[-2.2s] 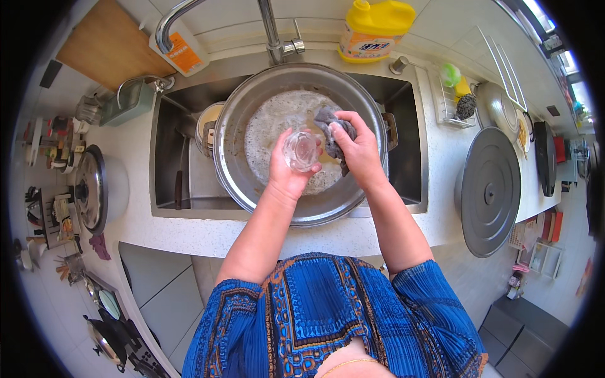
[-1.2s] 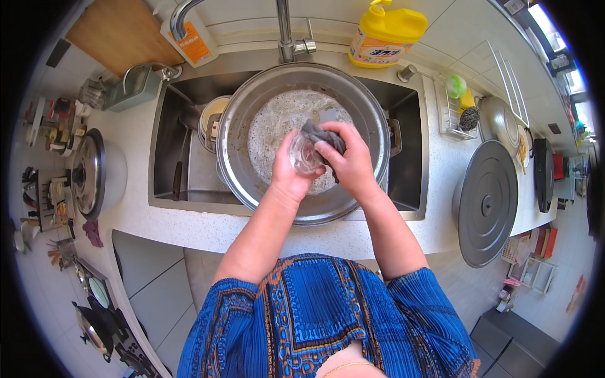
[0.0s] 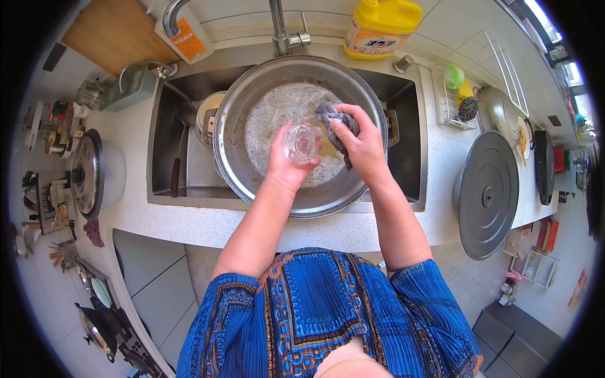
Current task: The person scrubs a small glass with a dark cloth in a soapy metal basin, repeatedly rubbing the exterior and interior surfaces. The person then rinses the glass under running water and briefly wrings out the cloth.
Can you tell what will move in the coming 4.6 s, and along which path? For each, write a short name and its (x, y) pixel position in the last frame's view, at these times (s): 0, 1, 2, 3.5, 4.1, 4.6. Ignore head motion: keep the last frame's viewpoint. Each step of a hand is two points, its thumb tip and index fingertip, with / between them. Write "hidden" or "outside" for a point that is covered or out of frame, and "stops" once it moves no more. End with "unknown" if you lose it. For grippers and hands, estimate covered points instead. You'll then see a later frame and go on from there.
small clear glass: (302, 143) (295, 157) (296, 153) (296, 148) (286, 144) (301, 151)
dark grey cloth: (338, 127) (297, 145) (305, 132) (318, 132) (312, 146) (319, 124)
left hand: (287, 123)/(306, 125) (286, 127)/(304, 125) (285, 129)/(305, 126) (283, 127)/(305, 125) (276, 129)/(292, 126) (286, 129)/(300, 126)
right hand: (332, 125)/(335, 113) (291, 147)/(296, 136) (296, 140)/(302, 129) (313, 129)/(318, 125) (310, 147)/(314, 136) (314, 131)/(318, 124)

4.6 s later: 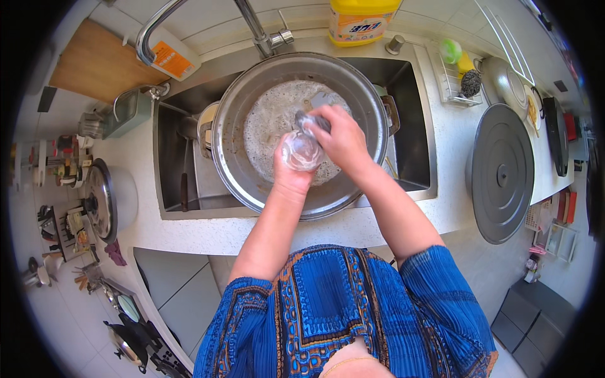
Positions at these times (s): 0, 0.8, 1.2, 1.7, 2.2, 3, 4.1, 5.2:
small clear glass: (302, 151) (288, 144) (298, 150) (295, 155) (284, 143) (287, 146) (293, 149) (292, 142)
dark grey cloth: (313, 123) (313, 143) (302, 133) (295, 150) (318, 154) (297, 154) (319, 155) (298, 157)
left hand: (283, 132)/(297, 126) (278, 129)/(288, 126) (283, 126)/(296, 123) (289, 129)/(303, 123) (270, 130)/(280, 129) (275, 132)/(289, 131) (274, 133)/(288, 133) (278, 127)/(293, 126)
right hand: (308, 131)/(313, 123) (307, 143)/(312, 134) (298, 138)/(301, 128) (297, 151)/(296, 138) (312, 159)/(313, 148) (303, 161)/(302, 150) (311, 159)/(312, 148) (303, 158)/(302, 146)

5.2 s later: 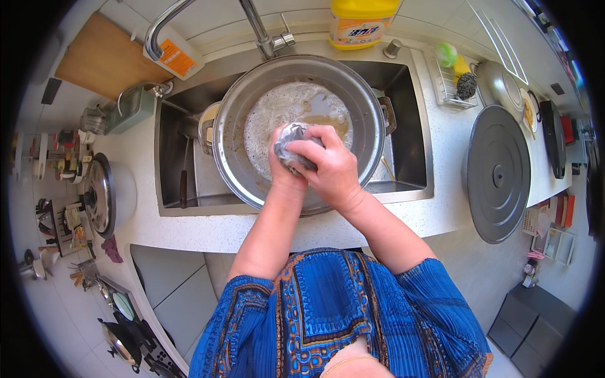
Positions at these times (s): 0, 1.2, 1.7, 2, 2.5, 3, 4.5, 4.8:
small clear glass: (293, 140) (292, 147) (299, 149) (306, 153) (306, 153) (309, 154) (307, 158) (307, 150)
dark grey cloth: (298, 153) (296, 148) (320, 145) (319, 137) (314, 163) (317, 163) (317, 158) (341, 157)
left hand: (279, 124)/(294, 124) (286, 130)/(299, 128) (289, 127)/(295, 130) (303, 131)/(307, 133) (303, 136)/(308, 137) (304, 137)/(309, 139) (301, 137)/(306, 141) (297, 132)/(303, 135)
right hand: (303, 154)/(302, 142) (301, 146)/(302, 134) (321, 151)/(316, 139) (322, 145)/(314, 140) (320, 162)/(312, 154) (326, 166)/(309, 157) (322, 157)/(310, 147) (336, 160)/(333, 144)

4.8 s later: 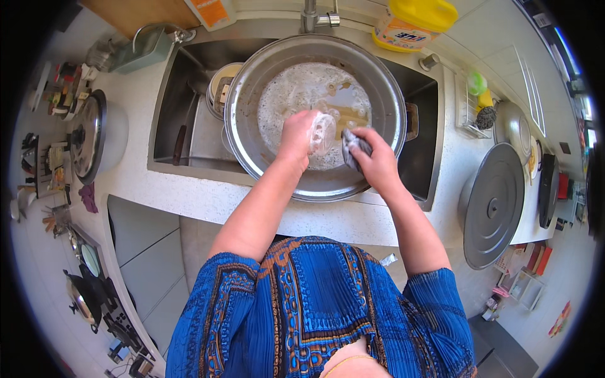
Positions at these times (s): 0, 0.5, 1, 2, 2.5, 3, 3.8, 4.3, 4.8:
small clear glass: (321, 133) (319, 137) (320, 141) (320, 136) (320, 137) (326, 138) (317, 141) (322, 116) (329, 126)
dark grey cloth: (354, 148) (335, 140) (337, 141) (333, 135) (323, 153) (344, 126) (347, 134) (346, 141) (354, 138)
left hand: (316, 113)/(321, 117) (316, 117)/(323, 122) (319, 120)/(322, 127) (316, 120)/(321, 124) (315, 117)/(320, 121) (322, 111)/(329, 115) (314, 111)/(323, 116) (299, 94)/(315, 94) (342, 119)/(334, 104)
right hand: (349, 150)/(350, 134) (337, 145)/(327, 131) (337, 144)/(332, 131) (335, 142)/(327, 131) (328, 153)/(324, 144) (337, 128)/(339, 117) (340, 123)/(339, 119) (338, 131)/(337, 117) (343, 132)/(349, 114)

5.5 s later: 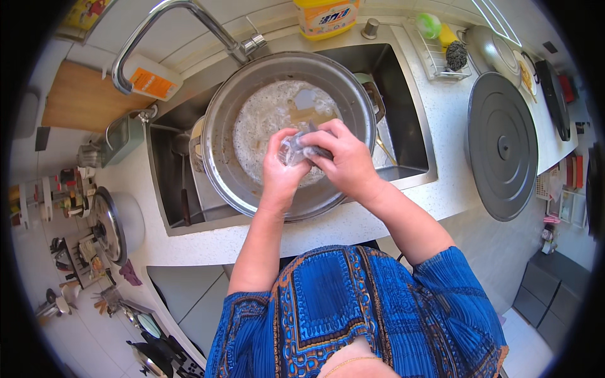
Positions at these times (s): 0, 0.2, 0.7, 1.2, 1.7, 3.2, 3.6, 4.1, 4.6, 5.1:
dark grey cloth: (315, 147) (324, 140) (317, 151) (320, 142) (331, 140) (335, 141) (319, 146) (315, 160) (324, 150) (303, 152)
left hand: (314, 159)/(298, 133) (312, 163)/(299, 137) (310, 157)/(294, 138) (308, 160)/(293, 143) (305, 157)/(285, 137) (264, 135)/(288, 128) (270, 133)/(287, 129) (274, 131)/(292, 129) (272, 128)/(292, 127) (263, 124)/(285, 120)
right hand: (318, 151)/(313, 139) (321, 152)/(316, 140) (314, 154)/(308, 140) (319, 149)/(314, 137) (334, 143)/(328, 132) (328, 136)/(320, 123) (315, 151)/(312, 137) (310, 164)/(306, 151) (323, 138)/(316, 129) (293, 158)/(293, 145)

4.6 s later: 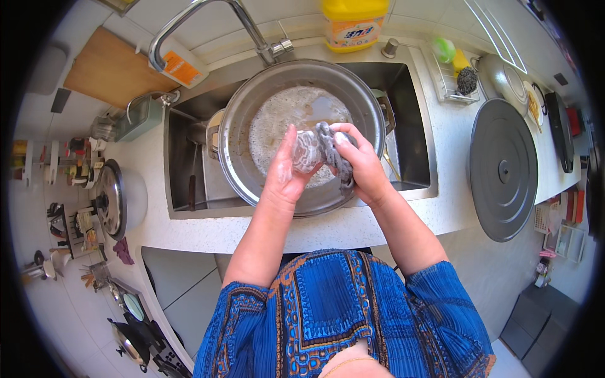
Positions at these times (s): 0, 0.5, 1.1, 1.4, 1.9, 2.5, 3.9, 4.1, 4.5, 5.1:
small clear glass: (306, 151) (298, 144) (293, 139) (303, 133) (295, 137) (305, 143) (292, 143) stops
dark grey cloth: (335, 151) (316, 150) (338, 132) (329, 141) (330, 142) (318, 146) (324, 155) (324, 155) (315, 148) (318, 148)
left hand: (289, 126)/(307, 128) (280, 121)/(302, 121) (273, 118)/(287, 121) (279, 117)/(295, 116) (276, 119)/(290, 118) (289, 123)/(303, 124) (274, 124)/(289, 121) (273, 124)/(289, 121) (280, 122)/(301, 119) (276, 126)/(294, 122)
right hand: (335, 140)/(329, 132) (306, 154)/(308, 142) (335, 124)/(334, 118) (320, 142)/(325, 127) (325, 142)/(328, 125) (315, 146)/(316, 133) (319, 155)/(321, 140) (318, 158)/(321, 141) (309, 149)/(313, 136) (316, 159)/(316, 133)

